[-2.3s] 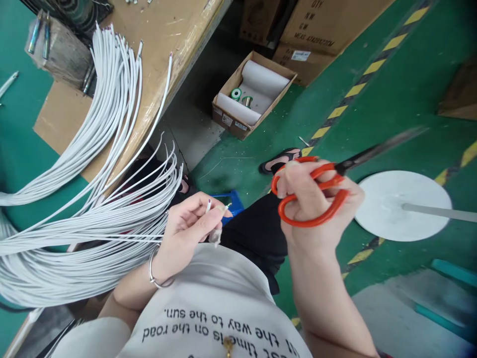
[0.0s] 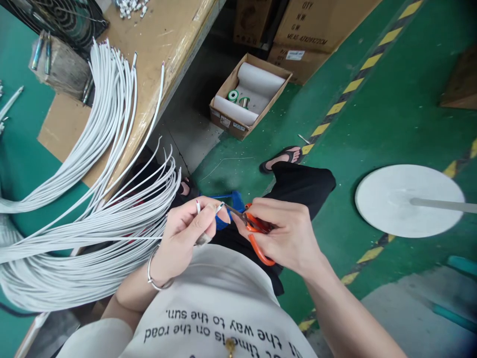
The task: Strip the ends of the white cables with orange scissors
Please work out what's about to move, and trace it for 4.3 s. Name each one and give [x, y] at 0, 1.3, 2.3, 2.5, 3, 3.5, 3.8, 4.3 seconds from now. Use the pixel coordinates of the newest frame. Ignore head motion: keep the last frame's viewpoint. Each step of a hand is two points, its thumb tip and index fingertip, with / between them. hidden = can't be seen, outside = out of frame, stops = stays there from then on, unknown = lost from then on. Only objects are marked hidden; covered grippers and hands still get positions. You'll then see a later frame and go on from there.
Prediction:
orange-handled scissors: [252, 225] [260, 211] [302, 188] [294, 193] [316, 196] [316, 194] [318, 197] [314, 198]
small bunch of white cables: [151, 238] [154, 240] [158, 237] [158, 236] [152, 222] hidden hidden hidden
small bunch of white cables: [118, 151] [118, 151] [118, 151] [118, 151] [118, 151] [109, 166] [119, 161] [196, 168]
left hand: [216, 204]/[223, 223] [221, 212]/[225, 228] [226, 213]/[228, 226] [229, 217]/[226, 228] [214, 208]/[206, 182] [123, 181]/[105, 174] [119, 179]/[114, 191] [232, 172]/[222, 188]
right hand: [242, 216]/[272, 236] [222, 209]/[223, 215] [264, 176]/[268, 211] [263, 180]/[263, 208] [279, 184]/[291, 204] [280, 184]/[295, 201] [284, 186]/[297, 201] [282, 186]/[290, 211]

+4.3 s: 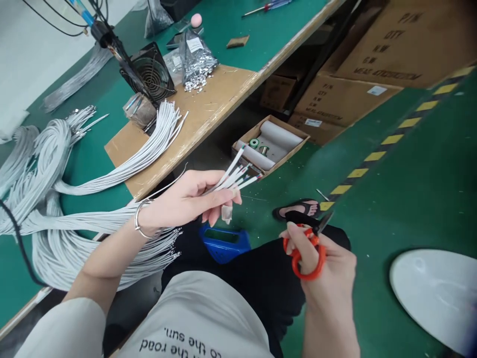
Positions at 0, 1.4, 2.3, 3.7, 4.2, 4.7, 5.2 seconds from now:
orange-handled scissors: [311, 241] [275, 227] [255, 251] [260, 248] [254, 247] stops
small bunch of white cables: [222, 186] [213, 219] [212, 215] stops
left hand: [242, 194]/[234, 206] [233, 228]/[218, 235] [231, 222]/[234, 228] [227, 215]/[230, 230] [226, 216]/[232, 230] stops
right hand: [284, 223]/[290, 249] [255, 210]/[254, 242] [234, 237]/[255, 254] [246, 235]/[276, 258] [247, 238]/[270, 259] [247, 233]/[266, 259] [247, 233]/[265, 260]

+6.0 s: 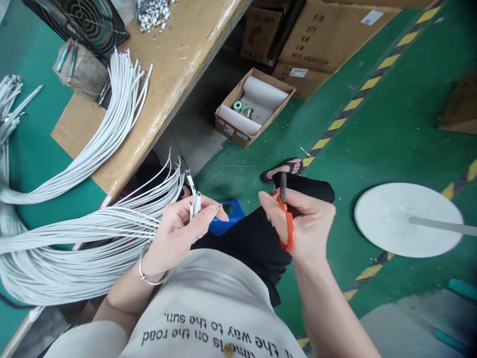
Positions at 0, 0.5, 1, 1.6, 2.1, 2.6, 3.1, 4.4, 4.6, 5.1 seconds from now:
orange-handled scissors: [284, 211] [263, 211] [303, 189] [324, 192] [270, 227] [251, 232] [250, 229] hidden hidden hidden
small bunch of white cables: [195, 205] [202, 212] [206, 211] [206, 192] [203, 201] [203, 207] [209, 209] hidden hidden hidden
left hand: [217, 204]/[222, 220] [224, 216]/[220, 227] [230, 216]/[224, 225] [215, 195]/[218, 191] [225, 202]/[222, 207] [228, 210]/[225, 212] [229, 212]/[226, 212] unknown
right hand: [255, 194]/[277, 222] [233, 204]/[244, 231] [261, 177]/[272, 205] [286, 179]/[292, 208] [236, 214]/[258, 226] [235, 223]/[264, 236] [242, 220]/[269, 236] unknown

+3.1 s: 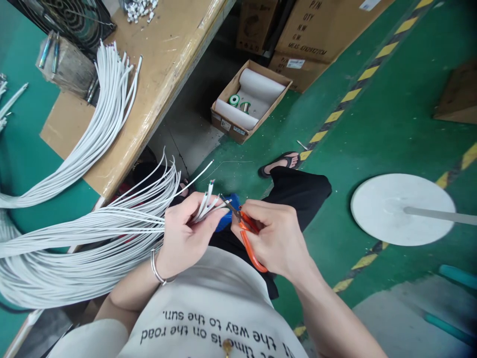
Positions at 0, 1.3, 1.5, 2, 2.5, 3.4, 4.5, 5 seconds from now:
orange-handled scissors: [246, 227] hidden hidden hidden hidden [240, 218] [245, 215] [240, 220]
small bunch of white cables: [204, 208] hidden hidden hidden [126, 236] [182, 202] [187, 204] [188, 205]

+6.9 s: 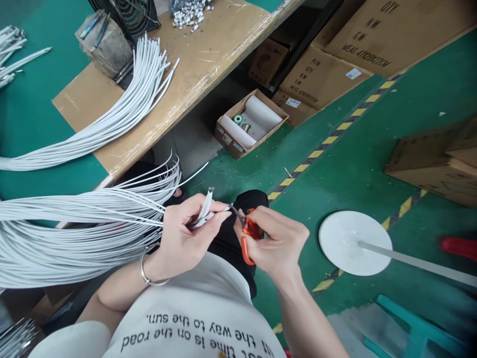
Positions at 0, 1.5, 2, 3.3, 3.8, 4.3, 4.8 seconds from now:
orange-handled scissors: [246, 229] [237, 227] [267, 228] [254, 214] [267, 224] [251, 238] [250, 237]
small bunch of white cables: [204, 212] [179, 201] [186, 200] [208, 206] [205, 211] stops
left hand: [227, 214]/[227, 215] [208, 202]/[212, 220] [211, 200]/[220, 205] [221, 209]/[218, 218] [227, 211]/[228, 219] stops
right hand: [242, 216]/[254, 242] [227, 219]/[254, 235] [247, 208]/[274, 235] [220, 207]/[235, 221] [235, 210]/[257, 229] [238, 229]/[268, 248] [241, 228]/[270, 247]

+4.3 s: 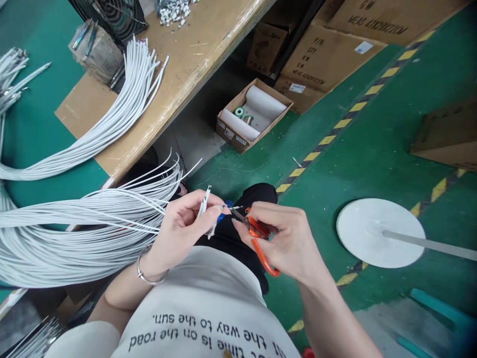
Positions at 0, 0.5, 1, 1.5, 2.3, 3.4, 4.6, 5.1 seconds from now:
orange-handled scissors: [254, 232] [252, 231] [252, 231] [244, 227] [313, 211] [255, 228] [256, 233] [255, 234]
right hand: [240, 223]/[272, 241] [244, 222]/[273, 239] [246, 221]/[276, 241] [239, 215]/[253, 239] [280, 194]/[292, 225] [231, 219]/[261, 237] [247, 224]/[279, 245] [246, 224]/[277, 243]

